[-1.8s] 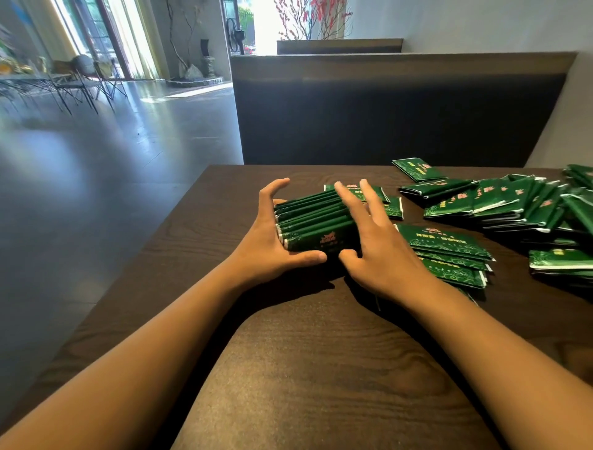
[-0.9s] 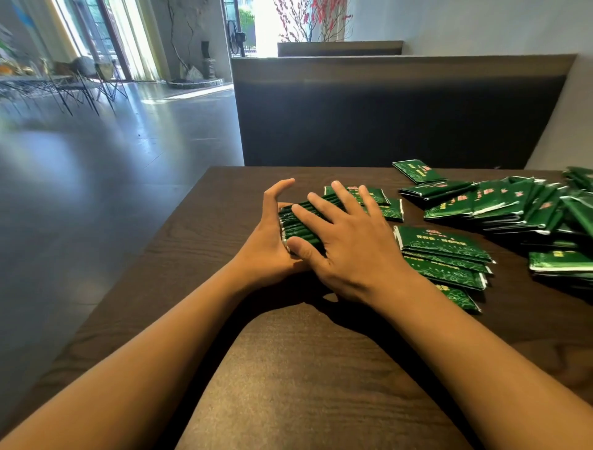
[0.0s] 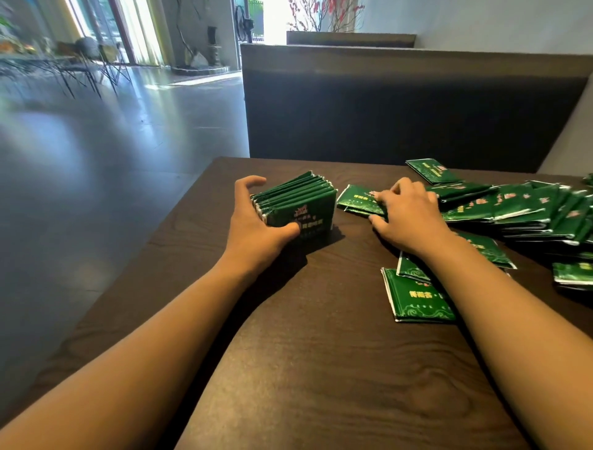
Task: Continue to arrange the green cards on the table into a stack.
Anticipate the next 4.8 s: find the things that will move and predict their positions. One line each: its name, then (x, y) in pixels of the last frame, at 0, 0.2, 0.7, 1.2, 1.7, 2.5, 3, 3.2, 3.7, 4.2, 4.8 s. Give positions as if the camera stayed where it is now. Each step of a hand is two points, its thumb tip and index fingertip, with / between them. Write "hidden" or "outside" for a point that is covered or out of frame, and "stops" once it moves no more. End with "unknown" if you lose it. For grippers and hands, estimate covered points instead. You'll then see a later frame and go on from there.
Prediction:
thick stack of green cards: (296, 207) (297, 207) (297, 209) (290, 207) (302, 206) (320, 223) (328, 222) (329, 222) (321, 220) (305, 207) (321, 219)
green card packet: (363, 199) (364, 204) (379, 175) (339, 193) (314, 223) hidden hidden hidden hidden hidden hidden
green card packet: (357, 212) (357, 212) (357, 212) (357, 212) (357, 212) (357, 212) (379, 209) (380, 208) (380, 193) (361, 215) hidden
left hand: (295, 228)/(267, 180) (295, 227)/(267, 180) (296, 226)/(265, 181) (297, 226)/(270, 182) (310, 236)/(275, 181) (325, 254)/(301, 184) (334, 250)/(304, 181) (333, 250)/(308, 185) (318, 242)/(299, 189) (316, 233)/(282, 179) (315, 246)/(293, 178)
right hand: (370, 216)/(379, 197) (375, 220)/(382, 203) (388, 198)/(398, 187) (341, 229)/(364, 200) (339, 226)/(341, 213) (338, 185)/(321, 185) (387, 215)/(392, 197) (384, 217)/(395, 190) (393, 200)/(395, 188) (371, 200)/(368, 197) (344, 170)/(350, 154)

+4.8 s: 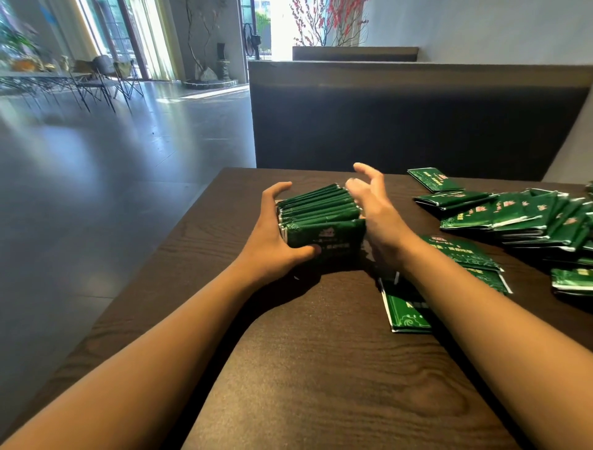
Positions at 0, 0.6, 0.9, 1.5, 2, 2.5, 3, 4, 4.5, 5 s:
thick stack of green cards: (322, 225) (320, 231) (304, 225) (328, 231) (324, 231) (322, 230) (315, 225) (342, 250) (343, 248) (332, 235)
green card packet: (459, 251) (459, 251) (459, 251) (459, 251) (483, 260) (517, 238) (376, 265) hidden hidden hidden
green card packet: hidden hidden (498, 286) (498, 286) (498, 286) (498, 286) (498, 286) (498, 286) (498, 286) (447, 264)
left hand: (315, 251)/(294, 186) (324, 255)/(302, 187) (322, 258)/(299, 187) (327, 254)/(304, 190) (324, 255)/(301, 192) (323, 252)/(297, 193) (335, 260)/(299, 190) (328, 274)/(322, 201) (330, 273)/(323, 204) (324, 260)/(309, 198)
right hand: (342, 178)/(349, 163) (329, 194)/(330, 173) (305, 223)/(309, 203) (417, 223)/(413, 207) (408, 251)/(424, 218) (460, 214)/(447, 212) (376, 245)/(369, 219) (354, 254)/(374, 190) (363, 237)/(374, 189) (445, 256)/(433, 237)

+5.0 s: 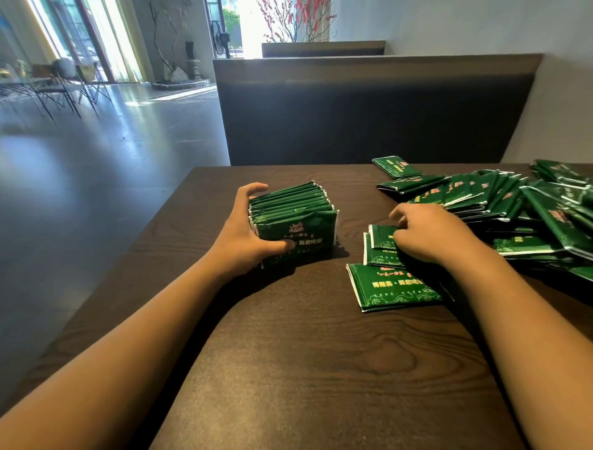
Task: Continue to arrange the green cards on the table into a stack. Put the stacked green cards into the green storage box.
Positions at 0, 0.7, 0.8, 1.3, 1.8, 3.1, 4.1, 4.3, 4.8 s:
thick stack of green cards: (294, 223) (294, 222) (294, 222) (295, 222) (297, 221) (302, 226) (308, 232) (310, 228) hidden
green card packet: (387, 238) (384, 233) (385, 230) (387, 204) (372, 219) hidden hidden hidden hidden
left hand: (288, 247)/(270, 189) (288, 248)/(268, 188) (289, 248)/(269, 188) (289, 249)/(270, 190) (296, 251)/(271, 187) (288, 256)/(273, 186) (301, 270)/(283, 183) (302, 267)/(285, 189) unknown
right hand: (400, 235)/(390, 218) (394, 236)/(388, 226) (395, 232)/(390, 222) (407, 186)/(402, 186) (387, 217)/(375, 206) (308, 262)/(337, 172) (314, 274)/(327, 173) (314, 269)/(320, 183) unknown

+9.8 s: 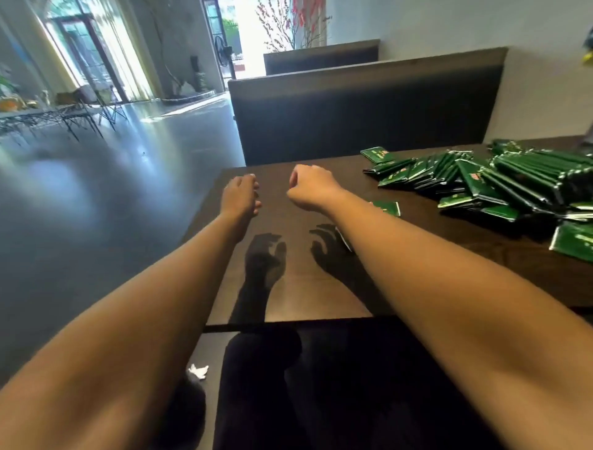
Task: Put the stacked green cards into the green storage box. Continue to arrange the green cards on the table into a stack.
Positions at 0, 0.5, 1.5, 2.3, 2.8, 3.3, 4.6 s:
green card packet / thin stack: (385, 208) (340, 204) (326, 169) (325, 184) (324, 183) (333, 187) (322, 185)
green card packet: (355, 225) (355, 225) (355, 225) (346, 218) (340, 203) (332, 187) hidden
green card packet: (378, 155) (378, 155) (378, 155) (378, 155) (378, 155) hidden (364, 156)
left hand: (250, 179)/(257, 188) (323, 186)/(323, 180) (316, 169)/(312, 162) (308, 178)/(309, 171) (307, 179)/(309, 174) (322, 174)/(322, 171) (310, 182)/(306, 171)
right hand: (292, 190)/(293, 186) (330, 200)/(335, 186) (353, 174)/(357, 149) (346, 207)/(337, 204) (335, 216)/(334, 195) (342, 184)/(342, 158) (358, 167)/(370, 162)

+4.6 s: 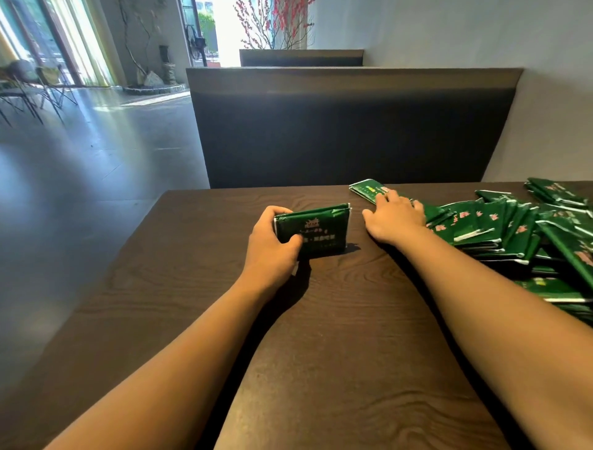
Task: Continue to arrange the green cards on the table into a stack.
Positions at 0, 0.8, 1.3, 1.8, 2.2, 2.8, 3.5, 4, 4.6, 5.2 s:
green card packet / thin stack: (313, 232) (312, 236) (301, 238) (281, 251) (288, 256) (307, 263) (298, 259) (293, 253) (284, 249) (284, 249)
green card packet: (372, 191) (371, 235) (365, 227) (357, 224) (366, 222) (310, 262) hidden hidden hidden hidden
green card packet: (429, 212) (474, 260) (484, 258) (470, 288) (470, 288) (470, 288) (411, 263) (387, 263) (391, 271) (387, 241)
green card packet: hidden hidden hidden hidden hidden hidden (402, 285) (380, 288) (365, 278) (374, 277)
left hand: (298, 234)/(293, 217) (298, 235)/(291, 219) (288, 232)/(278, 221) (266, 254)/(259, 238) (262, 243)/(265, 241) (298, 272)/(289, 239) (287, 262)/(271, 234) (282, 258)/(268, 236) (276, 256)/(258, 233) (272, 256)/(256, 232)
right hand: (366, 208)/(380, 200) (369, 246)/(394, 215) (372, 254)/(386, 221) (380, 236)/(376, 223) (396, 226)/(390, 211) (321, 267)/(320, 241) (399, 255)/(416, 230) (358, 260)/(374, 204) (364, 245)/(396, 227) (393, 238)/(395, 215)

